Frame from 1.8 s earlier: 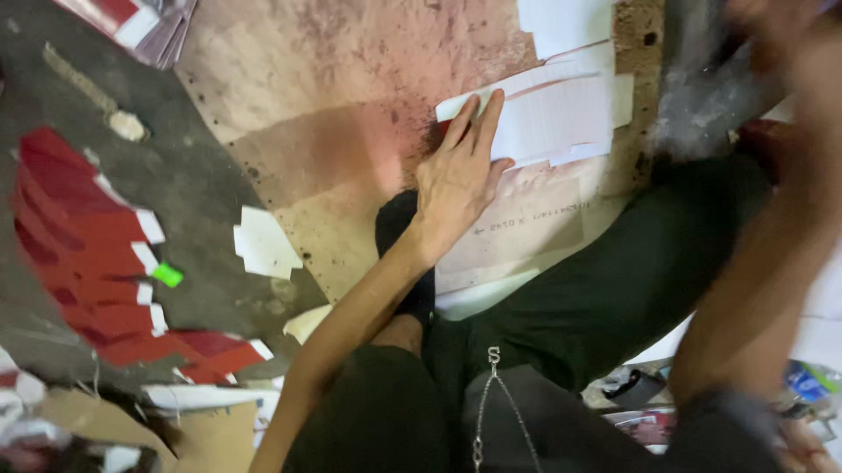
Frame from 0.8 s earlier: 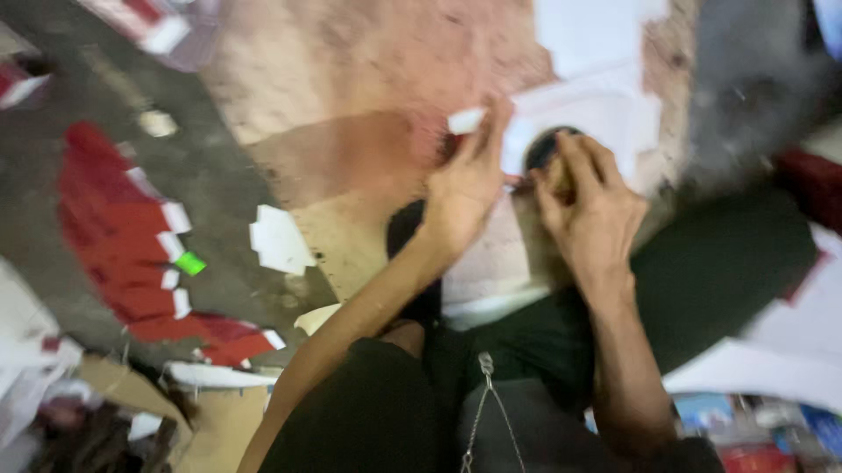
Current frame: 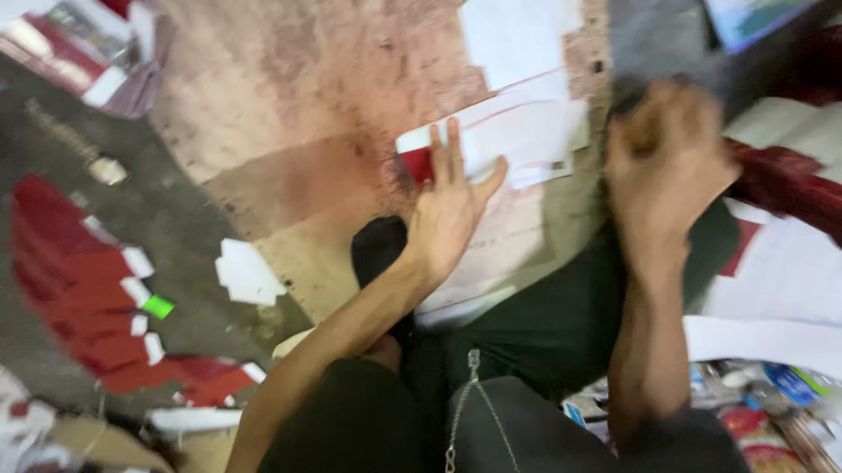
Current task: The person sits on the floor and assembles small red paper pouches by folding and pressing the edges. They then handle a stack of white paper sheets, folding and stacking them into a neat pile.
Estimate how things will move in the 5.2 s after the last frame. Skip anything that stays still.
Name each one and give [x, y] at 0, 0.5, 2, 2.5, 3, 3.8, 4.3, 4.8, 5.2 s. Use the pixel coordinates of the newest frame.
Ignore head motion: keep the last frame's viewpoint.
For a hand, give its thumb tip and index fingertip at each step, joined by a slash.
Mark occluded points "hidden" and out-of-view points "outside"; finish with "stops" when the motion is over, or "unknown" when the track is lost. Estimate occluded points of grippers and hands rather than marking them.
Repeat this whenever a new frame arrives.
round dark glue dauber: [637, 121] [690, 39] [522, 171] [560, 125] [575, 142] [572, 139] [525, 171] hidden hidden
thick stack of red-and-white box blanks: [497, 142] [498, 140] [497, 136] [485, 136] [497, 138] [492, 136] [515, 124] [510, 144] [524, 135]
left hand: [448, 181]/[499, 146] [465, 183]/[471, 116] [465, 186]/[475, 129] [451, 190]/[502, 159] [455, 192]/[505, 158] [459, 180]/[501, 142] [472, 174]/[465, 109] [458, 167]/[474, 131] [462, 157]/[479, 126]
right hand: [629, 110]/[652, 85] [670, 77]/[715, 48] [511, 153]/[536, 124] [559, 149]/[576, 121] [551, 161]/[587, 133] [535, 125]/[580, 95] [500, 164]/[538, 140] [709, 60]/[713, 51] [604, 128]/[660, 78]

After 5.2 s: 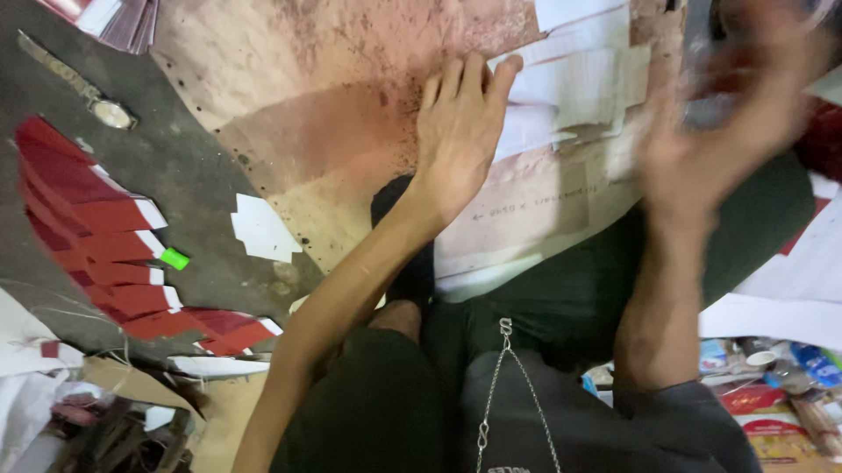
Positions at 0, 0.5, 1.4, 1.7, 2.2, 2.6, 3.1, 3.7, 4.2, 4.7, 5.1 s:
thick stack of red-and-white box blanks: [553, 100] [528, 111] [559, 115] [445, 178] [400, 221] [396, 209] [350, 203] [366, 205] [381, 207] [391, 189] [366, 176]
thin stack of red-and-white box blanks: hidden [262, 59] [273, 90] stops
left hand: [480, 123]/[502, 88] [362, 77]/[316, 13] [519, 138]/outside [429, 212]/[401, 151] [382, 256]/[373, 224] [374, 258]/[364, 219] [342, 250]/[327, 207] [360, 247]/[351, 217] [365, 249]/[357, 222] [368, 227]/[362, 200] [377, 211]/[363, 186]
right hand: [648, 92]/[724, 30] [501, 166]/[570, 76] [537, 154]/[553, 156] [469, 217]/[482, 196] [411, 237]/[425, 218] [397, 244]/[412, 221] [453, 301]/[453, 282] [420, 250]/[423, 229] [433, 234]/[436, 217] [428, 211]/[429, 203] [409, 206]/[415, 186]

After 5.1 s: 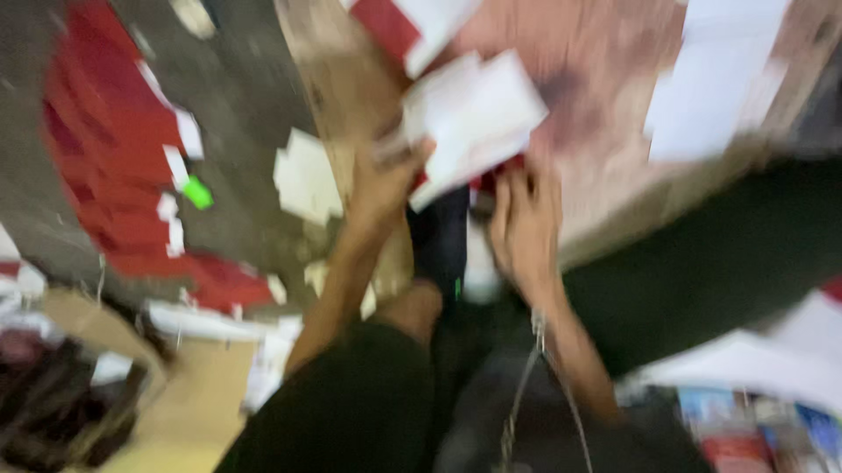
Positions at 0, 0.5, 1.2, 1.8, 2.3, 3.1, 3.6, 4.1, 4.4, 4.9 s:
thick stack of red-and-white box blanks: [471, 121] [494, 119] [493, 133] [482, 174] [487, 170] [495, 186] [497, 173] [477, 145] [479, 122] [493, 138]
left hand: [466, 163]/[454, 135] [469, 156]/[465, 129] [460, 160]/[454, 135] [467, 179]/[455, 166] [467, 197]/[462, 172] [472, 185]/[463, 156] [469, 164]/[462, 146] [459, 151]/[445, 139] [454, 154]/[452, 142] [457, 154]/[451, 131]
right hand: [517, 162]/[526, 143] [532, 172]/[533, 160] [523, 172]/[523, 164] [522, 203]/[527, 185] [524, 211]/[529, 187] [537, 199]/[535, 177] [520, 187]/[521, 170] [515, 179]/[521, 159] [511, 185]/[513, 162] [510, 182]/[514, 156]

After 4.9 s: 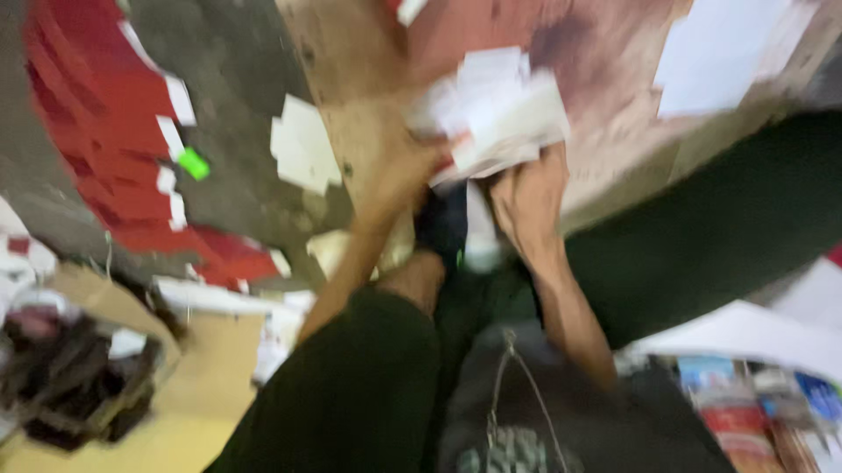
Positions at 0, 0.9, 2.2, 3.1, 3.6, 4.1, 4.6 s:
thick stack of red-and-white box blanks: [497, 118] [490, 130] [466, 150] [475, 148] [481, 136] [466, 131] [461, 128]
left hand: [460, 135]/[454, 111] [473, 155]/[464, 138] [471, 162]/[469, 141] [431, 109]/[426, 94] [444, 139]/[435, 114] [445, 155]/[437, 131] [443, 145]/[437, 123]
right hand: [514, 163]/[519, 137] [520, 190]/[521, 169] [511, 174]/[528, 161] [500, 169]/[505, 144] [508, 175]/[514, 148] [500, 184]/[510, 156] [492, 188]/[506, 163]

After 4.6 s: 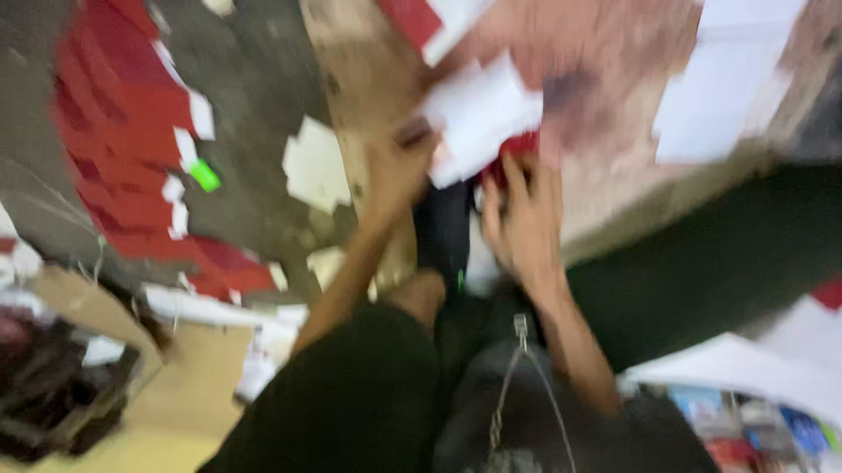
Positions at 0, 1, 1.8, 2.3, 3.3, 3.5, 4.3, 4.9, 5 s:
thick stack of red-and-white box blanks: [474, 118] [480, 111] [469, 118] [479, 136] [481, 121] [492, 137] [492, 144] [497, 148] [489, 141]
left hand: [455, 136]/[447, 114] [466, 162]/[453, 140] [455, 143]/[437, 135] [466, 150]/[455, 125] [465, 135]/[449, 110] [444, 130]/[437, 119] [474, 141]/[460, 131] [462, 133]/[451, 121] [458, 133]/[448, 121]
right hand: [503, 179]/[518, 154] [503, 182]/[523, 148] [494, 189]/[508, 159] [511, 194]/[519, 179] [502, 183]/[512, 160] [501, 177]/[518, 151] [527, 170]/[543, 159] [504, 176]/[517, 143] [499, 177]/[515, 145]

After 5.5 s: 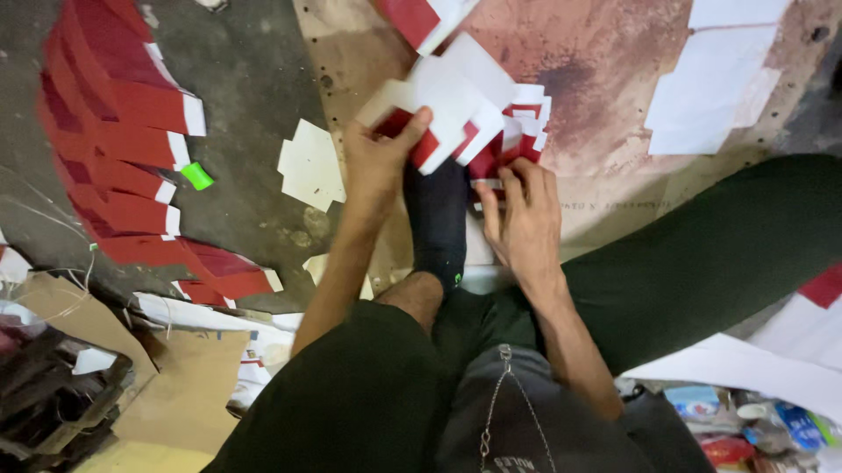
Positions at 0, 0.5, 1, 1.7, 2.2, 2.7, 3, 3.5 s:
thick stack of red-and-white box blanks: [445, 105] [509, 147] [517, 163] [506, 151] [507, 140] [502, 139] [498, 140] [495, 157]
thin stack of red-and-white box blanks: [426, 18] [426, 18] [426, 18] [426, 18] [426, 18] [426, 18] [426, 18] outside
left hand: [452, 130]/[440, 115] [483, 144]/[476, 125] [502, 149]/[492, 135] [482, 133]/[480, 91] [476, 157]/[504, 107] [494, 149]/[499, 109] [502, 176]/[500, 122] [444, 12]/outside
right hand: [495, 186]/[509, 167] [517, 175]/[533, 145] [527, 156]/[532, 136] [515, 157]/[561, 114] [510, 162]/[536, 145] [512, 160]/[521, 111] [550, 109]/[547, 90] outside

